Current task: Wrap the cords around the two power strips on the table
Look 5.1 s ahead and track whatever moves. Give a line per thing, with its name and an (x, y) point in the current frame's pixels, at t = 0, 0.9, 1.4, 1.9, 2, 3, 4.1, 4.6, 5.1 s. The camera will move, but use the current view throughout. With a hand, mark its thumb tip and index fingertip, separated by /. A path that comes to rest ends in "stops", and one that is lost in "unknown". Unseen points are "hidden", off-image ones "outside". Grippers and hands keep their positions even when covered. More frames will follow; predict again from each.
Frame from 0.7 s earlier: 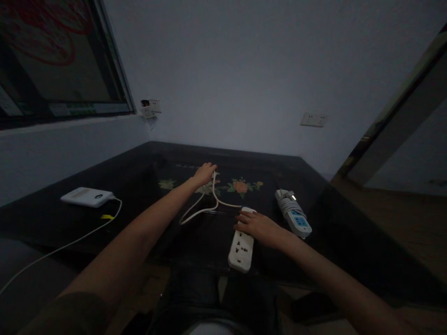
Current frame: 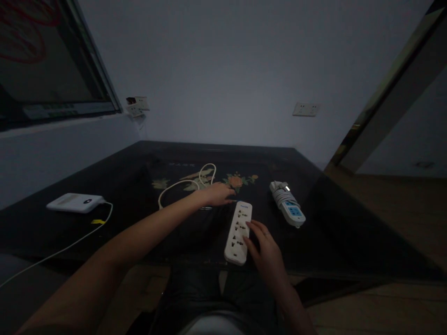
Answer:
white Philips power strip with cord: (239, 232) (244, 225) (235, 244) (226, 250) (222, 248) (205, 242) (201, 224) (204, 225) (204, 231)
left hand: (231, 201)/(236, 198) (247, 235)/(234, 205) (236, 256)/(235, 227) (214, 280)/(223, 228) (208, 277)/(214, 226) (208, 246)/(209, 220) (196, 222)/(198, 206) (195, 228)/(198, 211) (196, 230)/(200, 211)
right hand: (247, 237)/(246, 224) (250, 230)/(256, 213) (251, 215)/(255, 198) (230, 195)/(225, 191) (232, 191)/(229, 188) (222, 148)/(237, 155) (210, 245)/(196, 242) (204, 246)/(206, 255) (222, 237)/(226, 249)

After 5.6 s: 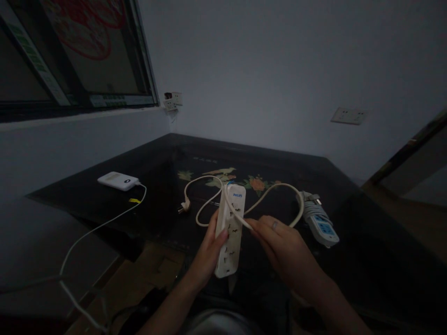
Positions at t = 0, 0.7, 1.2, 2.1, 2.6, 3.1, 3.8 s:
white Philips power strip with cord: (230, 230) (234, 243) (234, 251) (233, 245) (230, 248) (228, 247) (223, 258)
left hand: (226, 227)/(222, 208) (228, 233)/(230, 214) (229, 237)/(238, 221) (225, 209)/(248, 229) (218, 209)/(244, 232) (216, 210)/(243, 231) (211, 212)/(236, 240)
right hand: (254, 231)/(241, 226) (259, 226)/(241, 220) (260, 229)/(241, 221) (256, 238)/(254, 229) (265, 221)/(264, 222) (265, 224)/(264, 225) (258, 233)/(265, 244)

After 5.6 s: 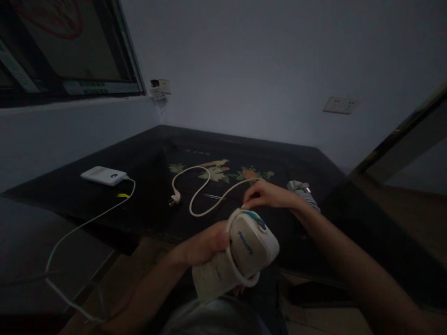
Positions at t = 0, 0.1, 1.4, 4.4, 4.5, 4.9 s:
white Philips power strip with cord: (235, 258) (238, 260) (189, 272) (190, 196) (199, 198) (220, 209)
left hand: (233, 240)/(253, 239) (240, 243)/(254, 241) (207, 254)/(221, 244) (198, 185)/(204, 170) (202, 187)/(208, 171) (231, 201)/(234, 186)
right hand: (242, 210)/(245, 210) (241, 206)/(244, 204) (240, 213)/(243, 210) (262, 180)/(264, 178) (261, 181)/(264, 178) (263, 153)/(259, 150)

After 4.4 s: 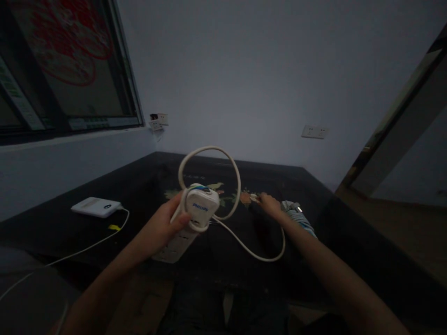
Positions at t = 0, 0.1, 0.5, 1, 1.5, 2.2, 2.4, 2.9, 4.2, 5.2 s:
white Philips power strip with cord: (187, 223) (196, 225) (218, 236) (217, 241) (215, 236) (220, 243) (220, 246) (222, 253) stops
left hand: (198, 214)/(201, 197) (202, 216)/(205, 199) (228, 227)/(229, 212) (231, 228)/(231, 221) (219, 212)/(226, 210) (221, 213)/(228, 218) (222, 213)/(234, 220) (228, 247)/(229, 227) (227, 240)/(229, 229) (230, 243)/(223, 228)
right hand: (256, 202)/(258, 200) (255, 202)/(258, 200) (254, 177)/(250, 174) (223, 186)/(239, 198) (213, 215)/(218, 225) (226, 227)/(222, 223) (227, 230)/(223, 227) (231, 231)/(224, 229) (237, 235)/(228, 232) (232, 238)/(222, 226)

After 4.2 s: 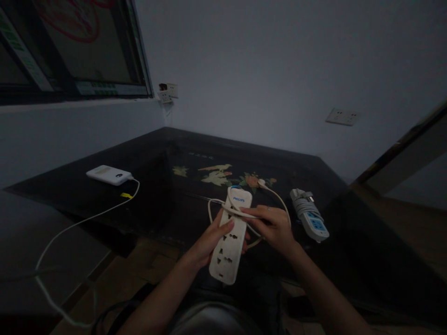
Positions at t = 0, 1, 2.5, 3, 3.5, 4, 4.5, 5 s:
left hand: (235, 220)/(236, 209) (238, 223)/(231, 208) (229, 216)/(234, 219) (235, 222)/(233, 216) (238, 223)/(233, 211) (239, 220)/(229, 202) (236, 220)/(228, 203) (237, 222)/(224, 197)
right hand: (247, 216)/(238, 212) (241, 218)/(231, 206) (261, 217)/(256, 221) (257, 212)/(246, 204) (256, 212)/(250, 205) (239, 206)/(231, 202) (234, 209)/(230, 203) (232, 212)/(226, 201)

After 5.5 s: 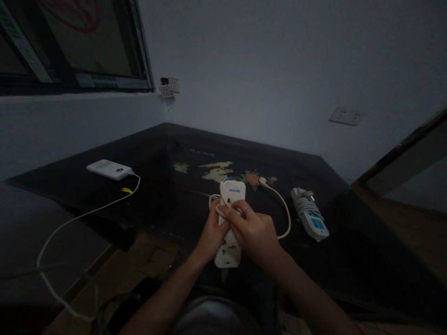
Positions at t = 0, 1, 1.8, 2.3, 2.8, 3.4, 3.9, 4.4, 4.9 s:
left hand: (234, 215)/(227, 200) (231, 212)/(225, 201) (238, 221)/(225, 198) (239, 222)/(234, 207) (243, 221)/(236, 198) (239, 233)/(232, 198) (221, 205)/(234, 204) (219, 205)/(232, 202) (229, 210)/(236, 199)
right hand: (230, 218)/(221, 206) (250, 222)/(252, 245) (244, 218)/(249, 215) (247, 208)/(240, 205) (240, 211)/(228, 207) (245, 216)/(233, 207) (234, 219)/(224, 208) (235, 218)/(228, 204) (233, 213)/(226, 196)

